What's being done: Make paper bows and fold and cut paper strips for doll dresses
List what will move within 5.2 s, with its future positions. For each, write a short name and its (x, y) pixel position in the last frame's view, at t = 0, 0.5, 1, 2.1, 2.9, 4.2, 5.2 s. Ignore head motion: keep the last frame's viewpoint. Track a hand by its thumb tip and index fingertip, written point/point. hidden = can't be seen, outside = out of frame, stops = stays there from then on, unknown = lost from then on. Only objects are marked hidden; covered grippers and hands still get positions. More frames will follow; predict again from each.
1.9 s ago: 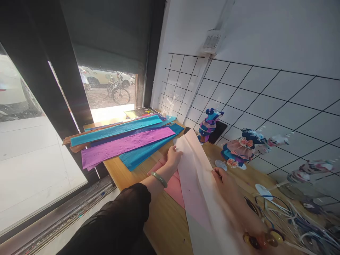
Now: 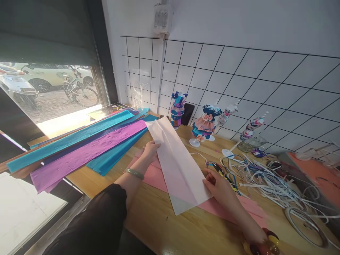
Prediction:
black and yellow scissors: (228, 178) (228, 178) (228, 178) (228, 178) (228, 178) (228, 175) (260, 168)
left hand: (163, 145)/(163, 142) (168, 147)/(167, 145) (169, 151)/(168, 148) (174, 154)/(175, 152) (177, 156)/(179, 155) (178, 162)/(179, 158) (176, 164)/(180, 158)
right hand: (205, 180)/(202, 171) (206, 180)/(203, 172) (207, 178)/(206, 171) (209, 173)/(203, 169) (203, 176)/(200, 169) (232, 177)/(229, 180) (245, 166)/(253, 170)

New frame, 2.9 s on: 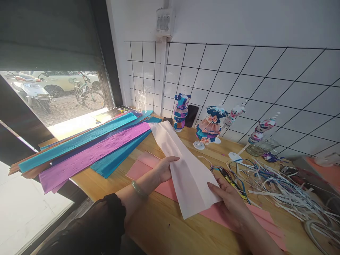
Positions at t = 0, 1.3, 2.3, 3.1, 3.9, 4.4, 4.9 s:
pale pink paper sheet: (184, 169) (183, 168) (182, 168) (184, 166) (182, 165) (179, 163) (183, 161)
black and yellow scissors: (236, 183) (236, 180) (272, 175) (230, 186) (190, 138) (201, 152) (214, 169)
left hand: (180, 159)/(183, 158) (181, 166)/(182, 161) (179, 167)/(184, 161) (179, 161)/(184, 158) (178, 164)/(182, 159) (177, 163)/(181, 158) (177, 161)/(181, 157)
right hand: (208, 182)/(204, 174) (240, 183)/(237, 186) (255, 172)/(264, 177) (214, 181)/(213, 183) (184, 135)/(184, 135) unknown

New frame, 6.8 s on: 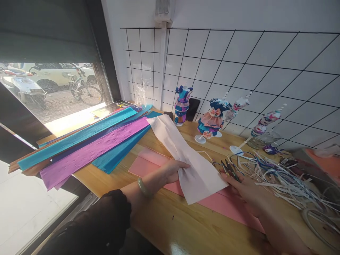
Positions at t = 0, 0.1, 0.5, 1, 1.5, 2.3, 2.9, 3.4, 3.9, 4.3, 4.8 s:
pale pink paper sheet: (187, 157) (186, 156) (184, 156) (182, 156) (181, 153) (186, 155) (186, 155) (185, 155) (188, 157) (188, 154) (187, 156)
black and yellow scissors: (232, 172) (232, 172) (230, 173) (225, 172) (228, 170) (233, 171) (234, 170) (235, 169) (242, 169) (240, 171) (241, 179)
left hand: (190, 167)/(193, 160) (190, 166)/(193, 158) (190, 166)/(193, 157) (189, 167)/(191, 158) (186, 165)/(189, 156) (192, 165)/(194, 158) (192, 167)/(194, 160) (181, 154)/(186, 155) (190, 161)/(194, 161) (192, 163)/(194, 158) (194, 163)/(196, 159)
right hand: (221, 173)/(219, 171) (221, 173)/(220, 169) (219, 174)/(219, 170) (215, 173)/(216, 169) (219, 170)/(218, 168) (220, 173)/(228, 177) unknown

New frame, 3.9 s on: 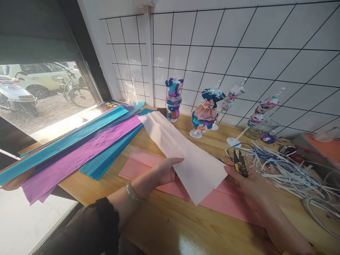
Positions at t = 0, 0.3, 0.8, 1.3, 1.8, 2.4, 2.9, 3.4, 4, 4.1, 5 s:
black and yellow scissors: (240, 164) (238, 165) (238, 174) (239, 182) (239, 182) (239, 182) (233, 175) (237, 174) (229, 196) (224, 209) (228, 211)
left hand: (184, 159)/(188, 158) (186, 161)/(189, 156) (187, 162)/(190, 156) (170, 144)/(175, 145) (155, 138)/(160, 135) (182, 158)/(187, 157) (182, 170)/(189, 163) (182, 170)/(190, 162) (180, 162)/(189, 153) (179, 161)/(188, 152) (178, 158)/(188, 151)
right hand: (224, 167)/(226, 164) (228, 166)/(228, 167) (228, 185)/(220, 170) (210, 193)/(196, 179) (208, 193)/(194, 183) (207, 197)/(195, 182) (241, 183)/(227, 178) (251, 183)/(243, 182) (222, 185)/(217, 195) (217, 198)/(213, 207) (217, 191)/(222, 214)

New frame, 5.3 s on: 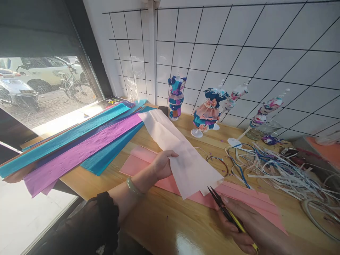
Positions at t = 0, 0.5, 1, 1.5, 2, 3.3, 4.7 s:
black and yellow scissors: (228, 215) (225, 204) (224, 202) (224, 201) (223, 200) (219, 195) (216, 190)
left hand: (178, 156)/(187, 150) (180, 159)/(190, 151) (180, 160)/(190, 151) (180, 160)/(190, 151) (180, 161)/(190, 151) (180, 162)/(190, 153) (182, 164)/(193, 155)
right hand: (217, 195)/(218, 213) (215, 184)/(213, 201) (216, 183)/(214, 201) (215, 182)/(216, 203) (214, 181)/(212, 200) (214, 182)/(218, 201) (212, 179)/(212, 198)

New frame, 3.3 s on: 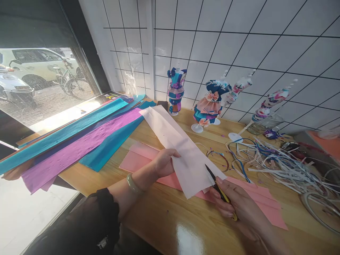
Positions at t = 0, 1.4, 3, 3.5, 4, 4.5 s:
black and yellow scissors: (220, 190) (218, 185) (245, 196) (221, 192) (216, 185) (215, 184)
right hand: (215, 178)/(218, 196) (213, 174)/(213, 193) (236, 183)/(226, 190) (210, 173)/(205, 186) (206, 167)/(203, 184) (208, 167)/(205, 183)

